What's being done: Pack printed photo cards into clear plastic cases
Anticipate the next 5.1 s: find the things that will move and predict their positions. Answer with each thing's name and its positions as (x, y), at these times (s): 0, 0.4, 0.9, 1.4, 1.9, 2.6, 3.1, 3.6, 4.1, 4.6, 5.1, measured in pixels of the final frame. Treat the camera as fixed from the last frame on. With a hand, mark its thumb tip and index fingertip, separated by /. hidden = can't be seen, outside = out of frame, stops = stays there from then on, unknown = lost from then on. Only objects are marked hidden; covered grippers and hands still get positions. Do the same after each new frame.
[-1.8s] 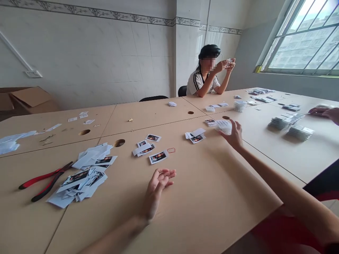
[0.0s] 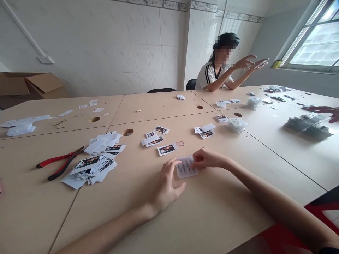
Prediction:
clear plastic case: (187, 167) (187, 176) (182, 172) (181, 172) (182, 172) (183, 174) (184, 177) (187, 184) stops
dark printed photo sticker: (167, 149) (167, 149) (167, 149) (167, 150) (167, 150) (181, 154) (182, 153) (179, 158) (176, 156) (171, 161) (176, 162)
left hand: (186, 183)/(182, 164) (187, 185)/(186, 167) (186, 184)/(180, 162) (186, 183)/(179, 163) (187, 184)/(179, 164) (187, 186)/(180, 165) (191, 192)/(182, 168) (175, 164)/(170, 153) (168, 159)/(164, 154) (177, 169)/(177, 165) (178, 169)/(178, 169)
right hand: (192, 167)/(199, 166) (187, 164)/(186, 160) (184, 155)/(177, 149) (180, 156)/(174, 150) (181, 156)/(177, 154) (184, 155)/(178, 145) (187, 152)/(181, 145) (185, 152)/(186, 147) (187, 155)/(187, 156) (183, 165)/(182, 167) (183, 170)/(180, 171)

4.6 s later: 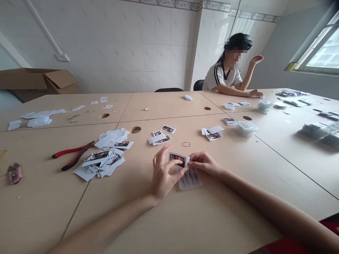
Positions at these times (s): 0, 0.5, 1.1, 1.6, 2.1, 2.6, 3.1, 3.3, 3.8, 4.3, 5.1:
left hand: (183, 168)/(183, 164) (184, 168)/(184, 168) (184, 169)/(184, 168) (185, 170)/(185, 171) stops
right hand: (190, 165)/(188, 167) (189, 170)/(186, 171) (188, 168)/(190, 174) (189, 168)/(192, 174) (188, 171)/(192, 176) (188, 171)/(191, 176) (188, 171)/(191, 175) (188, 170)/(191, 174) (189, 170)/(189, 174) stops

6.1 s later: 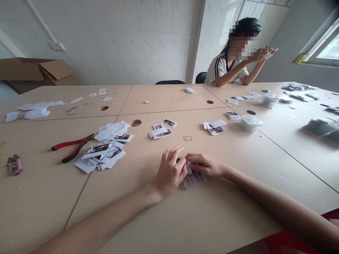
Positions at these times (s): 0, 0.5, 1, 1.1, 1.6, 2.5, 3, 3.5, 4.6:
dark printed photo sticker: (181, 159) (180, 160) (180, 160) (180, 160) (181, 162) (182, 163) (181, 167) (181, 167) (185, 166)

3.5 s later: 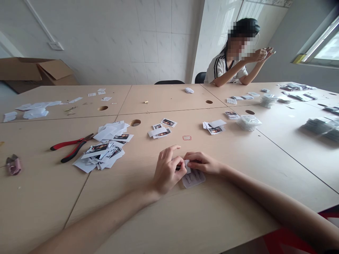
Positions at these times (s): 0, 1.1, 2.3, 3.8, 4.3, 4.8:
dark printed photo sticker: (180, 167) (184, 165) (185, 164) (181, 163) (180, 162) (184, 160)
left hand: (182, 163)/(182, 167) (183, 163)/(186, 162) (183, 165)/(188, 168) (185, 168)/(186, 164) stops
right hand: (188, 165)/(186, 169) (190, 162)/(190, 168) (191, 161)/(192, 167) (193, 157)/(195, 163) (194, 156)/(194, 161) (196, 151)/(198, 155)

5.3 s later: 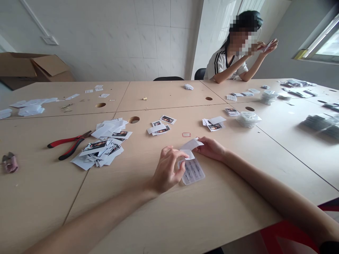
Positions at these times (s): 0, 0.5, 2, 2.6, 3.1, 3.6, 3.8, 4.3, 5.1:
dark printed photo sticker: (186, 155) (189, 157) (184, 152) (182, 154) (182, 153) (183, 154) (184, 155) (185, 156) (188, 164)
white sticker backing paper: (192, 145) (193, 144) (196, 144) (195, 147) (181, 144) (180, 144) (181, 144) (181, 145) (181, 150)
left hand: (183, 163)/(187, 159) (185, 166)/(191, 162) (179, 162)/(182, 154) (181, 159)/(178, 149) (182, 159)/(180, 148) (184, 161)/(184, 151) (184, 162)/(186, 153) (184, 163)/(188, 154) (185, 169)/(192, 162)
right hand: (197, 140)/(196, 142) (198, 138)/(198, 139) (202, 139)/(200, 139) (198, 140)/(198, 143) (192, 159)/(184, 149) (190, 156)/(185, 149) (190, 158)/(185, 150) (192, 160)/(186, 151) (193, 160)/(186, 152)

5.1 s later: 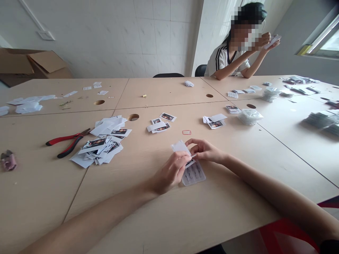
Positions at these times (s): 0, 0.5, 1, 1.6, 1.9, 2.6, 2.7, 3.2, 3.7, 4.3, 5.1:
clear plastic case: (193, 174) (193, 174) (193, 174) (193, 174) (193, 174) (193, 174) (193, 174) (193, 174) (187, 161) (182, 152) (186, 156)
dark printed photo sticker: (188, 162) (184, 155) (183, 157) (178, 154) (178, 154) (177, 154) (180, 155) (183, 149) (196, 142) (194, 148) (193, 155)
white sticker backing paper: (181, 148) (182, 143) (192, 132) (146, 107) (115, 128) (115, 124) stops
left hand: (185, 167)/(192, 160) (183, 159)/(181, 145) (183, 157)/(182, 146) (179, 153)/(175, 143) unknown
right hand: (193, 158)/(186, 150) (192, 151)/(187, 145) (199, 137)/(198, 128) (143, 114)/(147, 114) (113, 124)/(111, 126) (182, 153)/(181, 148) (184, 153)/(184, 153) (188, 148)/(192, 147) (193, 141)/(199, 142) (190, 148)/(195, 147) (188, 156)/(190, 153)

